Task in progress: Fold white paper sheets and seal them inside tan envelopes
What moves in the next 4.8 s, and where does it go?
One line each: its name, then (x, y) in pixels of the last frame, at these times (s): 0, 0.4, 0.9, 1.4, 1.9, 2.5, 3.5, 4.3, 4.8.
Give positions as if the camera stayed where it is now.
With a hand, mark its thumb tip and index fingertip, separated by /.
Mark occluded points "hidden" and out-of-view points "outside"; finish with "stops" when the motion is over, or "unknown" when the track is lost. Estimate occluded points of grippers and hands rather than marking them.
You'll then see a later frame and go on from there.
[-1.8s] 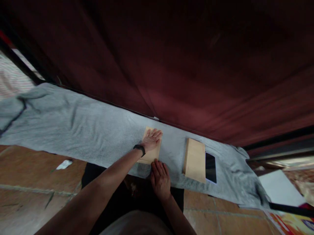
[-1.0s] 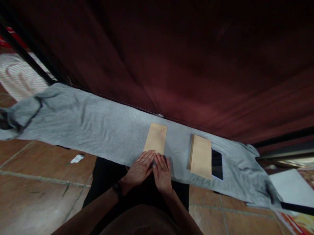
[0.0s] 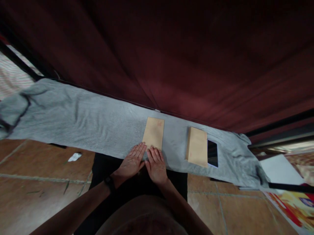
tan envelope: (153, 135) (153, 135) (154, 133) (161, 130) (156, 135) (153, 136) stops
left hand: (145, 161)/(147, 148) (145, 155)/(145, 144) (147, 146)/(144, 136) (154, 143)/(152, 139) (150, 149)/(148, 140) (154, 135)/(155, 127) (161, 142)/(165, 135) (157, 166)/(162, 154) (155, 169)/(159, 157)
right hand: (148, 161)/(149, 150) (152, 159)/(154, 149) (152, 155)/(152, 148) (165, 145)/(161, 146) (160, 153)/(155, 154) (161, 160)/(157, 151) (161, 160)/(157, 152) (164, 158)/(160, 152) (156, 153)/(152, 146)

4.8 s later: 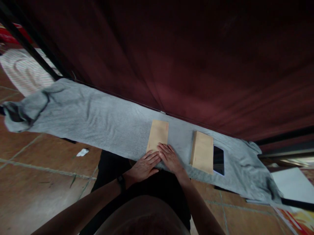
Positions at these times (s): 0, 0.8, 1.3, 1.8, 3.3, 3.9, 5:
left hand: (159, 171)/(163, 160) (161, 170)/(163, 157) (161, 168)/(164, 156) (162, 168)/(164, 156) (166, 142)/(167, 134) (163, 131)/(165, 124) (156, 164)/(162, 155)
right hand: (161, 155)/(156, 147) (153, 143)/(149, 136) (154, 131)/(153, 125) (156, 133)/(154, 127) (161, 165)/(160, 155) (161, 164)/(160, 153) (165, 168)/(162, 158)

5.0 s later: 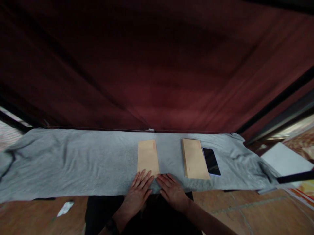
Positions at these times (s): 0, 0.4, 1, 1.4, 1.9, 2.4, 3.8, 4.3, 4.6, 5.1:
left hand: (151, 190)/(155, 178) (151, 190)/(153, 178) (155, 191)/(153, 178) (159, 192)/(154, 177) (161, 191)/(157, 175) (159, 190)/(158, 177) (154, 158)/(148, 148) (152, 160)/(148, 152) (155, 173)/(156, 163) (154, 191)/(155, 174)
right hand: (160, 192)/(155, 181) (155, 192)/(152, 177) (152, 181)/(150, 169) (152, 160)/(150, 152) (149, 162)/(148, 152) (153, 168)/(149, 160) (159, 189)/(154, 179) (159, 188)/(154, 179) (159, 188)/(154, 179) (158, 178)/(154, 170)

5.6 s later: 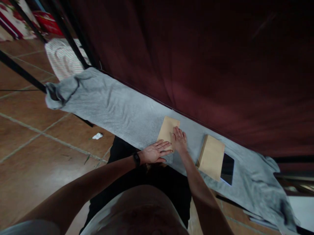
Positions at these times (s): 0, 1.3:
left hand: (165, 163)/(172, 152) (161, 154)/(164, 145)
right hand: (173, 135)/(174, 129) (174, 150)/(174, 145)

